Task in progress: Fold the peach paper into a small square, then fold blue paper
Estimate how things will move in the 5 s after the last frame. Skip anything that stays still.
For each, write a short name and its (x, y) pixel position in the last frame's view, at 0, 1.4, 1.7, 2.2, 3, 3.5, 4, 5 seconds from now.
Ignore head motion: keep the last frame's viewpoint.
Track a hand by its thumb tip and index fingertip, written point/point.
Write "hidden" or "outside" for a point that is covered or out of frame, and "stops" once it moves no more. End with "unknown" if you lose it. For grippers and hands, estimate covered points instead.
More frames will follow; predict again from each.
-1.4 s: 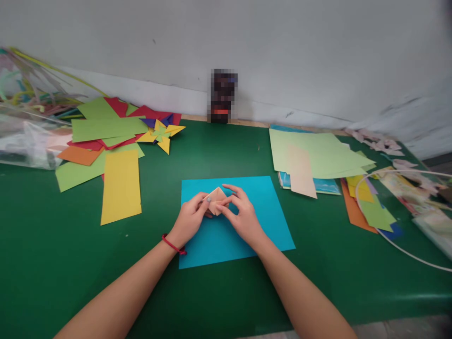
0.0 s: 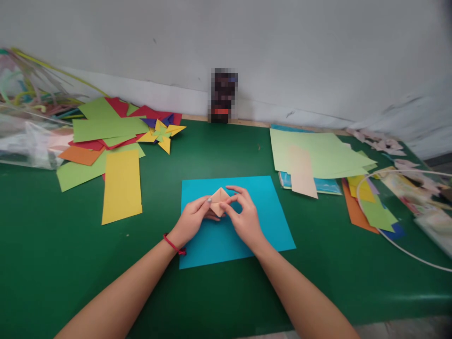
left hand: (215, 200)/(220, 204) (222, 214)/(215, 186) (221, 213)/(220, 190) (218, 209)/(218, 187) (215, 204)/(214, 188) (215, 203)/(218, 200) (215, 204)/(214, 208) (217, 206)/(215, 206)
right hand: (225, 203)/(226, 207) (225, 202)/(228, 206) (226, 201)/(221, 210) (225, 201)/(219, 220) (220, 205)/(211, 216) (219, 205)/(213, 218) (221, 206)/(216, 224) (226, 201)/(226, 209)

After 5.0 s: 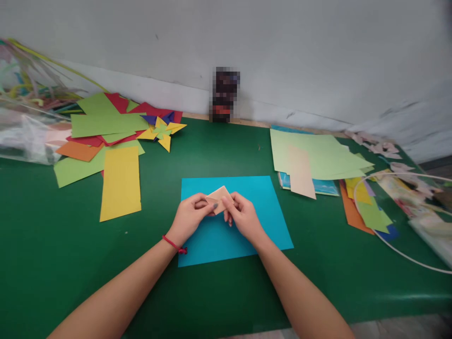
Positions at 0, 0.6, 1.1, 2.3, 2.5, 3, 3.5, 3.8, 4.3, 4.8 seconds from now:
folded peach paper square: (218, 200) (218, 200) (217, 201) (223, 204) (222, 204) (221, 206) (223, 205) (222, 206) (221, 208) (214, 216)
left hand: (217, 204)/(214, 205) (215, 201)/(214, 204) (213, 201)/(209, 207) (218, 203)/(219, 210) (219, 205)/(218, 214) (220, 205)/(214, 213) (219, 204)/(217, 211) (219, 205)/(214, 213) (219, 204)/(217, 213) (214, 199)/(205, 214)
right hand: (226, 200)/(225, 208) (224, 201)/(222, 207) (221, 204)/(220, 211) (225, 200)/(226, 209) (224, 201)/(226, 210) (222, 202)/(222, 211) (224, 200)/(225, 210) (223, 202)/(223, 210) (223, 203)/(221, 213) (217, 208)/(216, 219)

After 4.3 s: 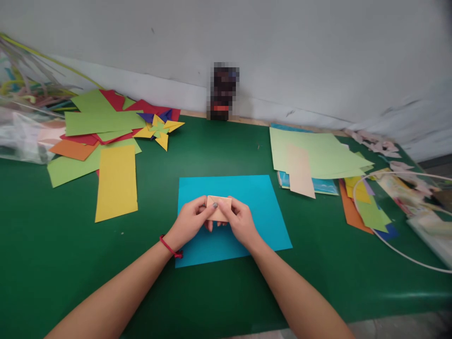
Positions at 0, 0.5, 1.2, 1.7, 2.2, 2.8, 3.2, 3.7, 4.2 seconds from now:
folded peach paper square: (219, 208) (211, 216) (209, 211) (237, 180) (240, 159) stops
blue paper sheet: (231, 220) (231, 220) (231, 220) (231, 220) (231, 220) (229, 218) (221, 179) (225, 182) (240, 190)
left hand: (217, 205)/(215, 213) (212, 199)/(203, 214) (202, 194)/(206, 180) (200, 192)/(202, 179) (201, 195)/(204, 187) (192, 190)/(196, 186) (175, 178)/(172, 180) (179, 182)/(175, 173) (214, 212)/(215, 198)
right hand: (221, 203)/(219, 213) (215, 208)/(214, 219) (218, 210)/(219, 212) (246, 184)/(242, 189) (251, 181)/(259, 166) (257, 183)/(254, 173) (261, 200)/(244, 192) (238, 215)/(228, 213) (256, 205)/(257, 212)

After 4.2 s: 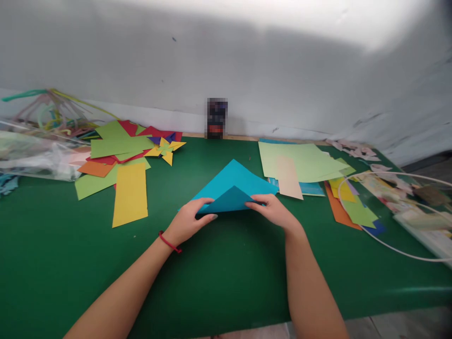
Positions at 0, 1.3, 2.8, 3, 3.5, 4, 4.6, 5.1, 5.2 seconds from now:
blue paper sheet: (233, 192) (231, 205) (231, 208) stops
left hand: (213, 212)/(214, 202) (223, 228)/(227, 211) (226, 232)/(224, 210) (226, 232)/(224, 210) (227, 236)/(223, 212) (228, 234)/(225, 212) (218, 249)/(218, 223) (218, 253)/(217, 224) (219, 254)/(218, 224)
right hand: (247, 204)/(250, 211) (241, 200)/(246, 205) (235, 193)/(237, 197) (230, 188)/(233, 193) stops

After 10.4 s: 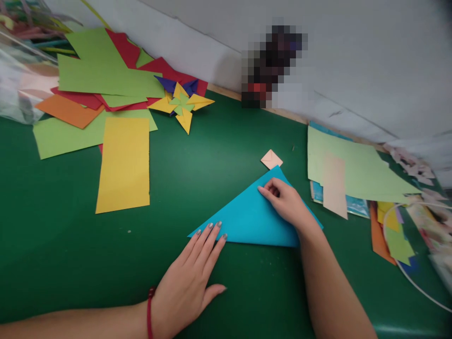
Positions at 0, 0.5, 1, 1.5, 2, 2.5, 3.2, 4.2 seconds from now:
blue paper sheet: (261, 216) (261, 215) (260, 215) (260, 215) (261, 214) (265, 215) (265, 215) (274, 216)
right hand: (261, 188)/(267, 194) (262, 187)/(267, 194) (261, 187)/(267, 194) (261, 187)/(267, 194) (262, 187)/(267, 194) (262, 187)/(267, 193) (266, 189)/(264, 185) (319, 227)/(310, 207)

